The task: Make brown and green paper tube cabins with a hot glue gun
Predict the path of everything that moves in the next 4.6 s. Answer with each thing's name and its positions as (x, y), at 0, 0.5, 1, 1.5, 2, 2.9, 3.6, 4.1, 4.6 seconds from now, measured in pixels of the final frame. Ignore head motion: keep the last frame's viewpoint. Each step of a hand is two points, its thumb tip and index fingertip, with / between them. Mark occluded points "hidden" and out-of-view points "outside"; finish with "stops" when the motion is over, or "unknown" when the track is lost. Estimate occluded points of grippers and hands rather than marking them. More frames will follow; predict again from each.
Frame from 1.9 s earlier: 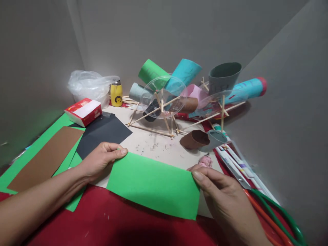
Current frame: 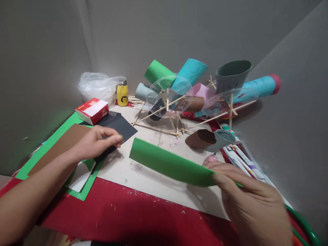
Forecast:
green paper strip: (174, 166) (154, 172) (152, 173) (153, 173) (153, 168) (148, 165) (145, 164) (148, 176) (146, 175)
left hand: (124, 138)/(122, 147) (135, 153)/(138, 150) (144, 162)/(147, 155) (140, 159)/(141, 159) (142, 152)/(143, 155) (150, 157)/(146, 160) (151, 189)/(144, 201) (140, 194)/(150, 164) (124, 203)/(135, 165)
right hand: (208, 175)/(209, 180) (182, 198)/(166, 191) (178, 196)/(163, 191) (177, 173)/(168, 161) (172, 161)/(168, 163) (174, 149)/(170, 142) (171, 181)/(162, 181) (157, 188)/(152, 162) (168, 191)/(165, 164)

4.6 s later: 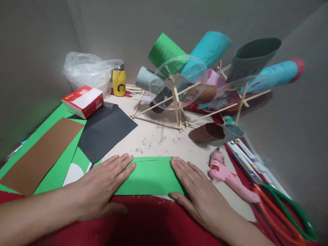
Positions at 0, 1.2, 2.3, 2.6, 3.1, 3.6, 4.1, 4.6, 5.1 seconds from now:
green paper strip: (149, 176) (152, 169) (155, 167) stops
left hand: (126, 210)/(136, 165) (143, 186)/(145, 188) (144, 174)/(138, 182) (141, 173)/(135, 180) (134, 170)/(129, 179) (130, 168)/(129, 177) (126, 169)/(131, 174) (122, 169)/(132, 172) (122, 170)/(127, 174)
right hand: (173, 191)/(171, 163) (181, 189)/(172, 186) (176, 182)/(174, 187) (175, 181)/(175, 188) (174, 182)/(176, 189) (174, 182)/(175, 188) (174, 182)/(175, 187) (174, 181)/(175, 186) (176, 182)/(175, 183)

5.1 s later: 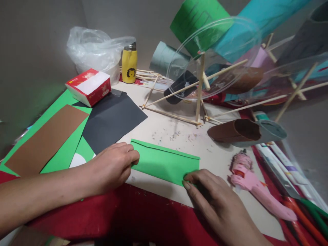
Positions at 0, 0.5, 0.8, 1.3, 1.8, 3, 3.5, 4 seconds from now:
left hand: (127, 164)/(132, 169) (149, 185)/(157, 181) (156, 196)/(175, 180) (156, 198)/(174, 181) (155, 198)/(171, 182) (119, 179)/(134, 168) (108, 181)/(124, 168) unknown
right hand: (187, 183)/(187, 184) (189, 183)/(187, 181) (196, 183)/(192, 180) (201, 187)/(196, 181) (192, 215)/(176, 193) (184, 215)/(175, 190) (187, 215)/(182, 193) (184, 213)/(187, 207)

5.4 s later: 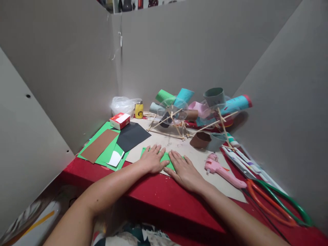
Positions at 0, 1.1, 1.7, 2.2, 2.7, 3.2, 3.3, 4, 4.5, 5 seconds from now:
green paper strip: (163, 160) (165, 164) (168, 168) (168, 168) (170, 168) (165, 156) (167, 159) (175, 172) (171, 161) (165, 147)
left hand: (170, 161)/(165, 149) (163, 164)/(155, 149) (162, 165)/(154, 144) (161, 165)/(154, 144) (161, 161)/(153, 140) (157, 144)/(158, 149) (158, 143)/(159, 150) (176, 161)/(174, 169) (170, 152)/(170, 159) (160, 141)/(161, 143)
right hand: (164, 168)/(168, 153) (174, 162)/(171, 159) (173, 164)/(176, 164) (173, 161)/(175, 162) (174, 160)/(177, 165) (176, 156)/(177, 160) (178, 156)/(177, 161) (184, 149)/(193, 162) (188, 148)/(184, 145) (187, 158)/(183, 151)

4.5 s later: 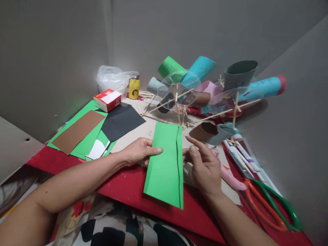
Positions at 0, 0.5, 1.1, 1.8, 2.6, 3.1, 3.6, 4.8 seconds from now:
green paper strip: (166, 163) (160, 143) (164, 136) (165, 126) (165, 145) (161, 156) (161, 144) (172, 146)
left hand: (166, 151)/(163, 157) (155, 134)/(155, 136) (167, 148)/(162, 160) (167, 151)/(160, 157) (166, 154)/(163, 156) (164, 146)/(167, 152) (163, 148)/(163, 145) (167, 151)/(159, 160)
right hand: (190, 146)/(185, 140) (186, 159)/(184, 150) (176, 152)/(177, 164) (191, 150)/(188, 140) (181, 168)/(174, 162) (180, 174)/(169, 172) (178, 162)/(176, 164) (185, 144)/(182, 149)

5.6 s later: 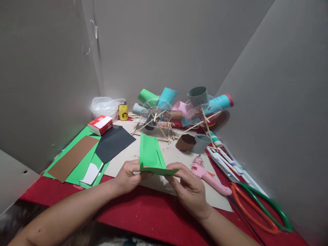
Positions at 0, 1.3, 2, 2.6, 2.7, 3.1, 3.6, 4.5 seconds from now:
green paper strip: (153, 159) (157, 160) (152, 155) (154, 153) (153, 153) (152, 151) (157, 158) (155, 169)
left hand: (152, 173)/(157, 173) (154, 175)/(158, 178) (154, 177)/(158, 178) (151, 169)/(150, 175) (153, 171)/(153, 174) (150, 165)/(150, 170) (153, 173)/(154, 178) (149, 165)/(153, 161)
right hand: (168, 175)/(164, 175) (162, 171)/(161, 166) (162, 170)/(162, 180) (164, 164)/(163, 174) (166, 163)/(164, 173) (165, 164)/(162, 169) (168, 162)/(163, 165) (163, 167)/(161, 173)

